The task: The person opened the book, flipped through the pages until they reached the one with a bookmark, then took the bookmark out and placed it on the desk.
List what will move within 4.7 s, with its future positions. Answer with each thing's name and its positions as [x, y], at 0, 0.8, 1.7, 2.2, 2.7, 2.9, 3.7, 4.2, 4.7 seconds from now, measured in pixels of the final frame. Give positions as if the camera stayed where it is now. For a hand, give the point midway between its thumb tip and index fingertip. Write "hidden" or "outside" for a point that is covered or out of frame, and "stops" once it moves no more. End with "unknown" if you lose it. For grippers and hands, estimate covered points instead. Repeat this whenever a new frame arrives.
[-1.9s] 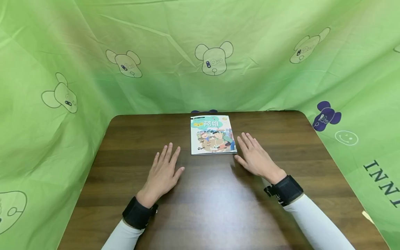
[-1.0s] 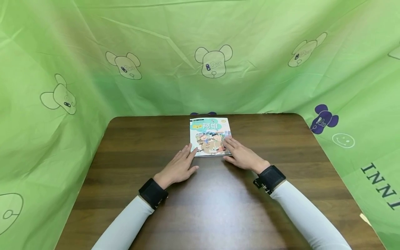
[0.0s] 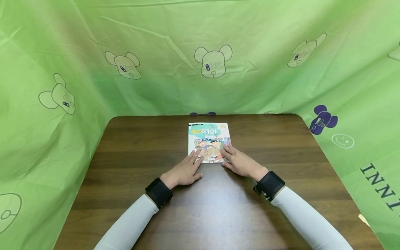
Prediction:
illustrated children's book: [209, 142] [209, 158] [208, 158] [208, 159] [208, 158] [208, 159] [207, 158] [207, 157] [198, 156]
left hand: [207, 167] [205, 186] [206, 186] [211, 180] [210, 177] [209, 175] [205, 161] [197, 155] [187, 158]
right hand: [226, 157] [226, 176] [229, 176] [228, 173] [225, 165] [226, 160] [225, 170] stops

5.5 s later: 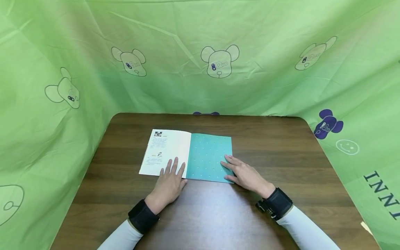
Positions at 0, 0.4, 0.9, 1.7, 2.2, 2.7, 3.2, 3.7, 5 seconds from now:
left hand: [189, 174] [191, 176] [192, 177] [195, 177] [196, 177] [195, 176] [192, 174] [191, 167] [193, 162]
right hand: [228, 171] [230, 172] [230, 171] [229, 165] [229, 164] [229, 163] [237, 151] [228, 169] unknown

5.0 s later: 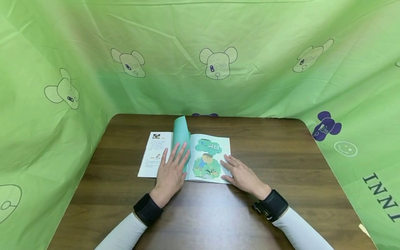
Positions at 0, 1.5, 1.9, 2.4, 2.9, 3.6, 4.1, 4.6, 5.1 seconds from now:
left hand: [191, 163] [188, 167] [188, 169] [190, 171] [193, 173] [196, 174] [195, 171] [191, 169] [184, 158]

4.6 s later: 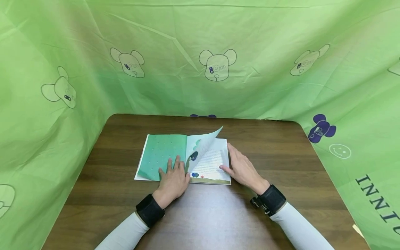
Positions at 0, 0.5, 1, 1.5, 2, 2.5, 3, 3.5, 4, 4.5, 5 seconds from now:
left hand: [189, 170] [182, 158] [178, 156] [179, 158] [191, 170] [192, 171] [194, 172] [195, 174] [196, 174] [197, 169] [193, 168]
right hand: [228, 157] [223, 171] [223, 171] [223, 172] [225, 174] [226, 174] [225, 170] [224, 166] [225, 163] [226, 157] [233, 154]

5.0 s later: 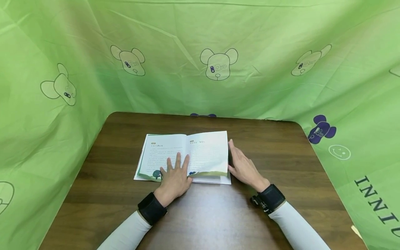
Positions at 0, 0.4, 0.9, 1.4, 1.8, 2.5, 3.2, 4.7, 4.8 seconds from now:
left hand: [193, 167] [187, 160] [179, 155] [179, 160] [182, 169] [193, 174] [196, 170] [168, 158] [167, 157]
right hand: [233, 154] [225, 167] [224, 168] [224, 170] [224, 172] [222, 164] [226, 157] unknown

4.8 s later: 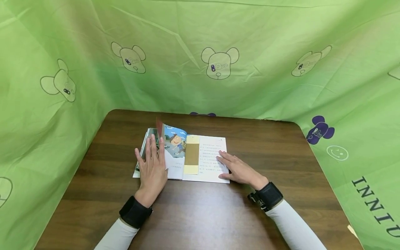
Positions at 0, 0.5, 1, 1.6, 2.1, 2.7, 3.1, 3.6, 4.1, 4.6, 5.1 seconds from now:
brown and cream bookmark: [192, 155] [192, 155] [192, 155] [192, 155] [192, 155] [190, 154] [190, 154] [190, 154] [202, 152] [228, 154] [240, 155]
left hand: [166, 155] [178, 167] [182, 166] [182, 167] unknown

